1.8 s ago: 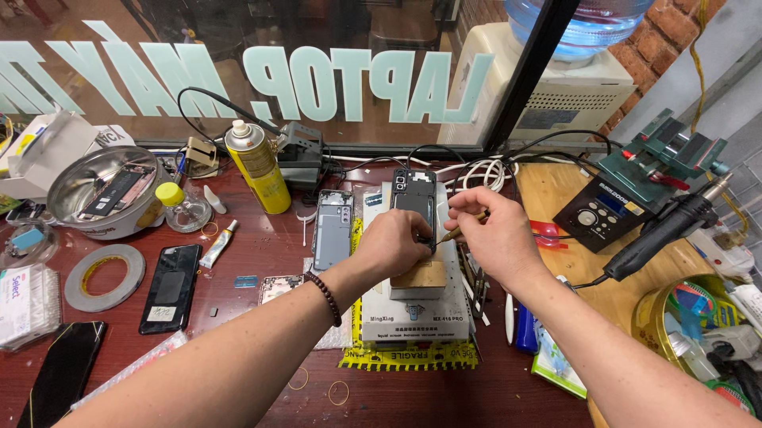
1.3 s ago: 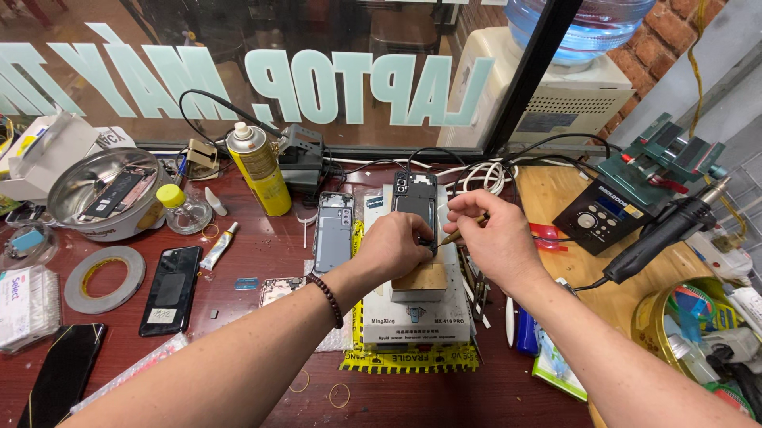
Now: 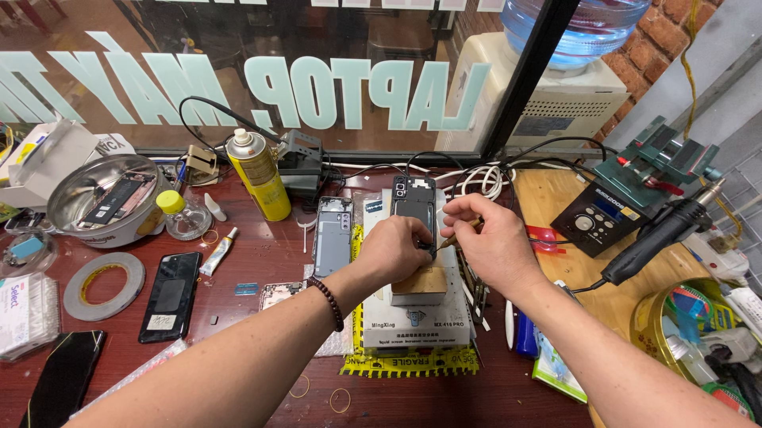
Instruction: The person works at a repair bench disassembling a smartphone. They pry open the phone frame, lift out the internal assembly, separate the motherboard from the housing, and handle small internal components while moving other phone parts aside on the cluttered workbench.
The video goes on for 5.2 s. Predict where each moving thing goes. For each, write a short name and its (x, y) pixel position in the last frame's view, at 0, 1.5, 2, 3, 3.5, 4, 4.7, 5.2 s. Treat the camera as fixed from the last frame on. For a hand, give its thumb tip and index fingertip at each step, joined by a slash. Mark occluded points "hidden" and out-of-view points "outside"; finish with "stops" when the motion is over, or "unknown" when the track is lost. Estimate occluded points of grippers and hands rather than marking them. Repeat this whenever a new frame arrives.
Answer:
brass precision screwdriver: (456, 237) (382, 195) (401, 205) (463, 236) (476, 236) (471, 242) (437, 254) (416, 247)
left hand: (425, 259)/(426, 240) (378, 222)/(378, 206) (372, 230)/(380, 219) (411, 249)/(422, 240) (425, 254)/(434, 236) (426, 234)/(434, 222) (408, 245)/(418, 231) (409, 242)/(410, 234)
right hand: (456, 219)/(446, 210) (384, 186)/(375, 174) (406, 199)/(392, 186) (463, 231)/(457, 218) (472, 228)/(466, 218) (468, 235)/(464, 223) (433, 244)/(429, 230) (416, 235)/(410, 225)

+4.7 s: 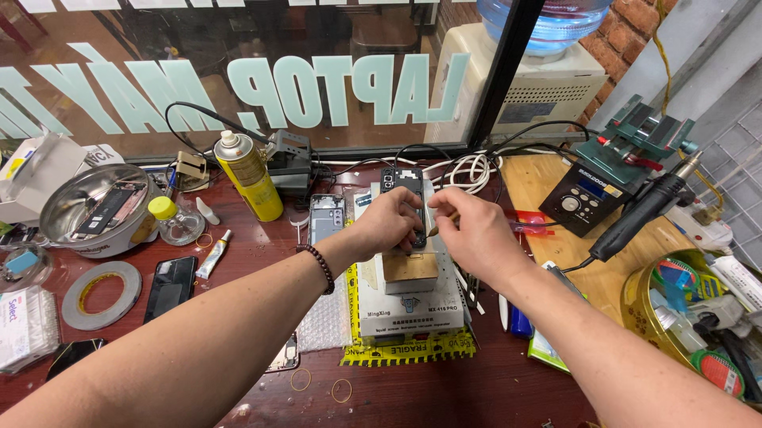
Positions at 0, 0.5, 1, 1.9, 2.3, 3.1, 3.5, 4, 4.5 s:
brass precision screwdriver: (443, 226) (420, 221) (431, 207) (460, 173) (455, 164) (441, 155) (408, 153) (401, 150) (390, 152)
left hand: (411, 223)/(420, 209) (412, 219)/(412, 211) (405, 215)/(410, 205) (408, 205)/(417, 193) (396, 197)/(406, 183) (392, 189)/(397, 173) (374, 172)/(384, 157) stops
right hand: (438, 216)/(433, 202) (420, 209)/(413, 199) (432, 207)/(432, 207) (458, 155)/(457, 168) (455, 146)/(454, 158) (439, 137)/(437, 148) (408, 142)/(411, 138) (404, 138)/(405, 135) (387, 139)/(391, 133)

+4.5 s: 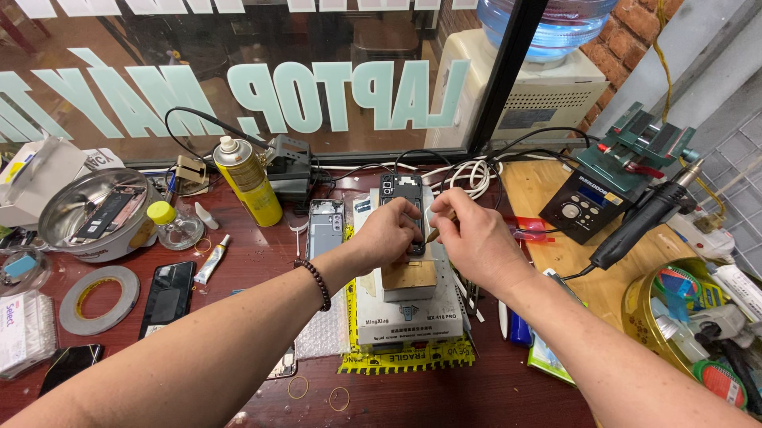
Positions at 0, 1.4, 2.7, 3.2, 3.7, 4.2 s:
brass precision screwdriver: (438, 231) (448, 232) (497, 219) (502, 214) (482, 210) (414, 207)
left hand: (408, 234)/(419, 219) (436, 235)/(434, 226) (443, 255)/(453, 241) (434, 233)/(447, 216) (408, 210)/(407, 197) (306, 215)/(299, 223)
right hand: (436, 217)/(439, 209) (445, 227)/(437, 215) (488, 217)/(491, 211) (492, 210)/(496, 204) (475, 203)/(479, 194) (430, 194)/(432, 188)

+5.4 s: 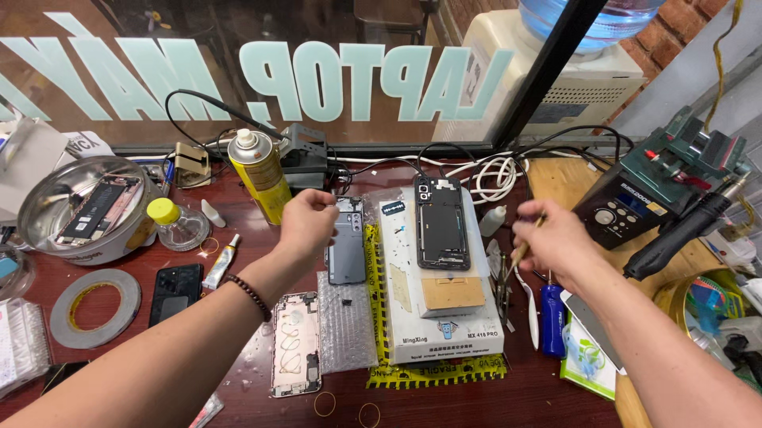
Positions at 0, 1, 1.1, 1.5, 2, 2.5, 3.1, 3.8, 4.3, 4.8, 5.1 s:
black smartphone with back cover removed: (442, 222) (442, 222) (442, 222) (442, 222) (442, 222) (442, 222) (439, 203) (442, 200) (446, 196) (442, 194) (439, 194)
curved metal tweezers: hidden hidden hidden hidden hidden (490, 227) (470, 186) (473, 180) (472, 177) (476, 191) (472, 188)
left hand: (335, 209)/(333, 205) (412, 215)/(377, 193) (417, 213)/(379, 187) (411, 192)/(397, 187) (401, 193)/(391, 193) (439, 212)/(404, 195) (466, 240)/(414, 200) (469, 236)/(418, 196) (472, 233)/(418, 191) stops
right hand: (515, 227)/(520, 210) (474, 242)/(465, 226) (479, 231)/(470, 218) (490, 273)/(491, 267) (468, 286)/(479, 283) (491, 220)/(486, 212) (470, 191)/(466, 179) (475, 186)/(473, 177) (475, 181)/(470, 176) (474, 183)/(468, 182) (470, 179)/(461, 177)

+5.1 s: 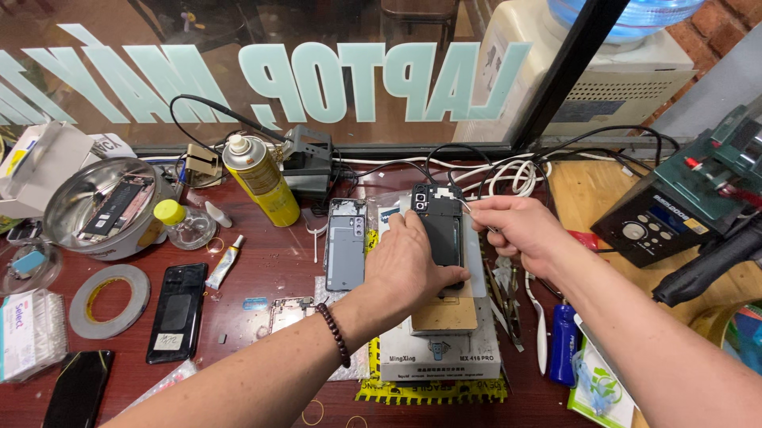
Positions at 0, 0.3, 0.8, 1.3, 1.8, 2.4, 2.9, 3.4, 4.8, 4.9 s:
black smartphone with back cover removed: (439, 233) (438, 232) (438, 232) (441, 232) (447, 237) (432, 241) (427, 239) (423, 239) (428, 236) (429, 236)
curved metal tweezers: (482, 222) (474, 206) (478, 220) (476, 231) (484, 231) (508, 256) (488, 237) (485, 239) (490, 239) (491, 239)
left hand: (468, 279)/(413, 226) (463, 277)/(407, 222) (464, 278)/(409, 224) (465, 278)/(412, 225) (478, 243)/(424, 202) (444, 256)/(425, 213) (456, 239)/(427, 219) (458, 245)/(434, 221) (467, 241)/(448, 221) (467, 241)/(447, 223)
right hand: (480, 212)/(470, 208) (477, 213)/(477, 206) (474, 216)/(469, 213) (473, 219)/(468, 216) (474, 220)/(472, 220) (488, 242)/(486, 247) (483, 241)/(483, 234) (480, 242)/(476, 233) (488, 243)/(495, 238) (488, 243)/(495, 238)

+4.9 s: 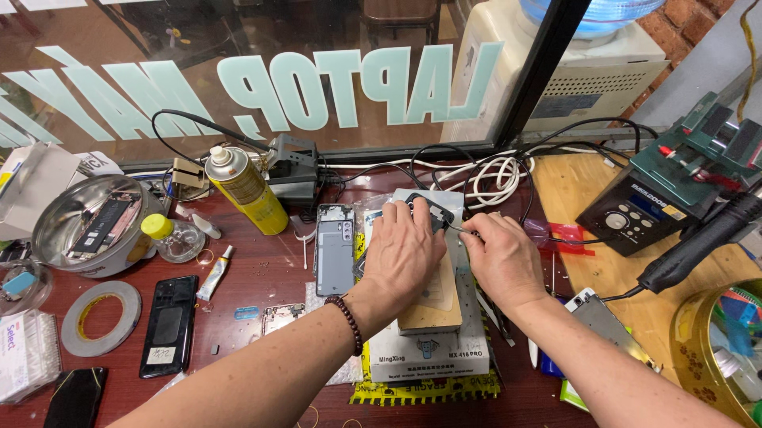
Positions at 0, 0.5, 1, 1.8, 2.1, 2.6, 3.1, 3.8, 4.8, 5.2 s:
curved metal tweezers: (467, 233) (469, 232) (470, 232) (470, 226) (472, 228) (473, 229) (474, 226) (462, 231) (483, 248) (487, 245)
left hand: (442, 236)/(421, 219) (438, 241)/(420, 218) (439, 238)/(421, 219) (431, 241)/(410, 207) (426, 242)/(408, 193) (429, 245)/(406, 193) (432, 241)/(411, 204) (432, 241)/(411, 205) (438, 252)/(399, 219) (437, 251)/(398, 212)
right hand: (463, 238)/(470, 232) (469, 237)/(466, 227) (464, 234)/(468, 225) (469, 232)/(467, 224) (469, 234)/(463, 224) (471, 234)/(465, 227) (474, 231)/(465, 222) (464, 231)/(463, 224) (480, 247)/(473, 244) (483, 239)/(474, 240)

